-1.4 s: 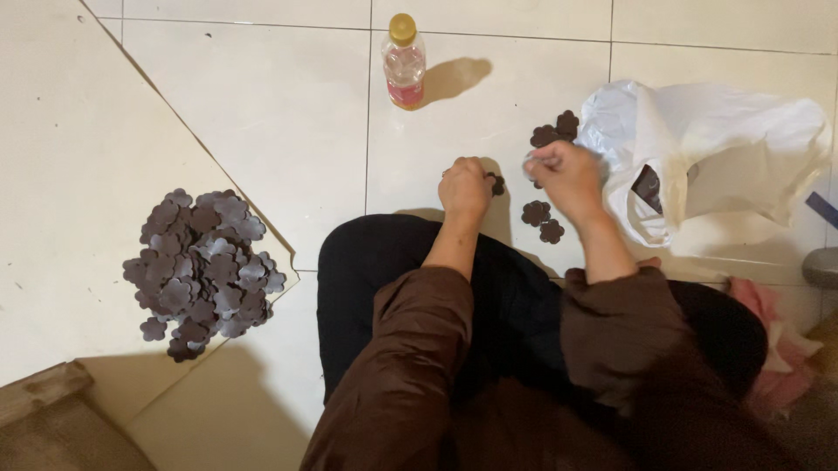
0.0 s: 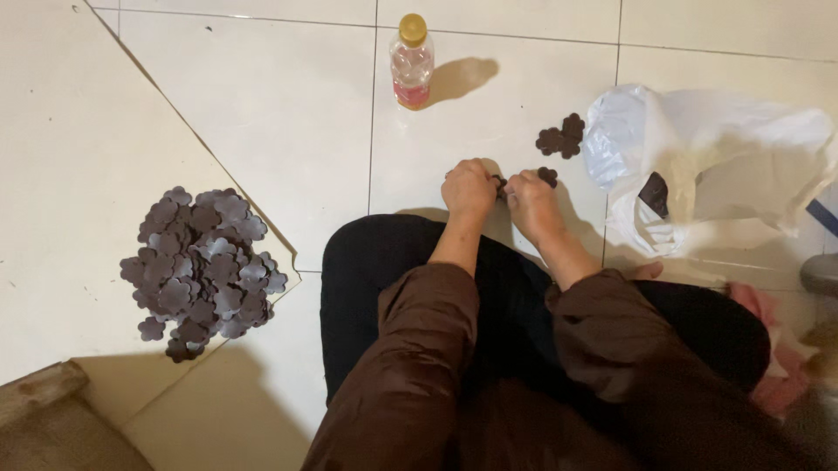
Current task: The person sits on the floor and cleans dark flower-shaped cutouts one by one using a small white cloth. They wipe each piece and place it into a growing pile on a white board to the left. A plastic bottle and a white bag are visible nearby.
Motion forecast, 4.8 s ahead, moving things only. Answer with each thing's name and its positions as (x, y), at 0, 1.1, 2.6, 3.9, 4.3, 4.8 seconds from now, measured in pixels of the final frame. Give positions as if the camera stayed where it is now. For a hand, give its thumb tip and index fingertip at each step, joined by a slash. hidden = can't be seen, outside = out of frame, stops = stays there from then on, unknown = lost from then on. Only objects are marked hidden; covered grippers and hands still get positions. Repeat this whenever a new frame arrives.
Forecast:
small white cloth: (508, 191) (594, 167) (603, 155) (609, 159) stops
dark flower cutout: (500, 187) (230, 220) hidden hidden hidden hidden
handful of dark flower cutouts: hidden hidden hidden (231, 263) (181, 233) (199, 240)
dark flower cutout: hidden hidden hidden hidden (260, 323) (289, 352)
left hand: (497, 177)/(483, 172) (237, 225)/(215, 208) (287, 232)/(199, 210) (279, 265)/(190, 242) (195, 238)/(161, 229) (272, 332)/(231, 317)
right hand: (506, 189)/(503, 186) (594, 156)/(601, 148) (604, 149)/(611, 143) (610, 151)/(618, 144) stops

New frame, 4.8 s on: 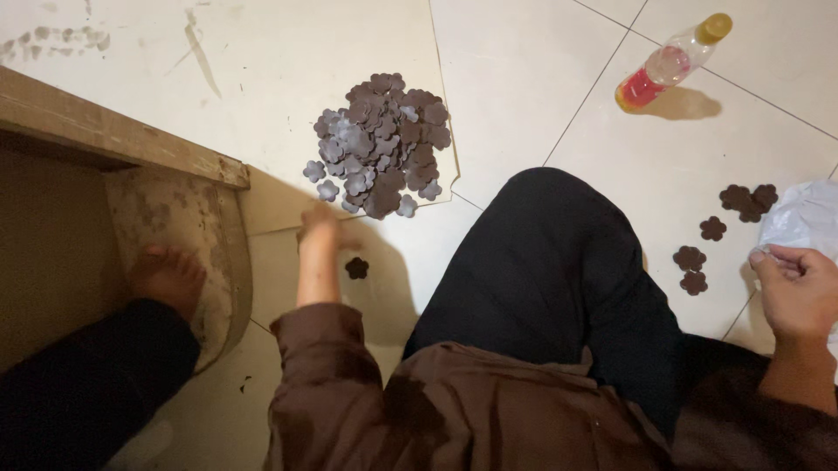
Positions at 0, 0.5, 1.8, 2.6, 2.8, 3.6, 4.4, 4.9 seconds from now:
small white cloth: (759, 254) (755, 253) (743, 247) (730, 239) (695, 243) (675, 245) stops
dark flower cutout: (689, 259) (689, 259) (689, 259) (652, 257) (644, 244) (654, 238) stops
small bunch of dark flower cutouts: (748, 201) (748, 201) (748, 201) (748, 201) (748, 201) (748, 201) (748, 201) (715, 196)
left hand: (355, 243)/(330, 213) (364, 268)/(352, 248) (457, 130)/(456, 115) (639, 257)/(647, 237) (630, 240)/(633, 231) (517, 156)/(475, 104) (517, 161)/(486, 114) (585, 189)/(600, 142)
right hand: (753, 251)/(769, 254) (751, 255)/(764, 252) (720, 242)/(732, 239) (702, 236)/(714, 233) (676, 245)/(686, 238) outside outside (678, 195)/(728, 169)

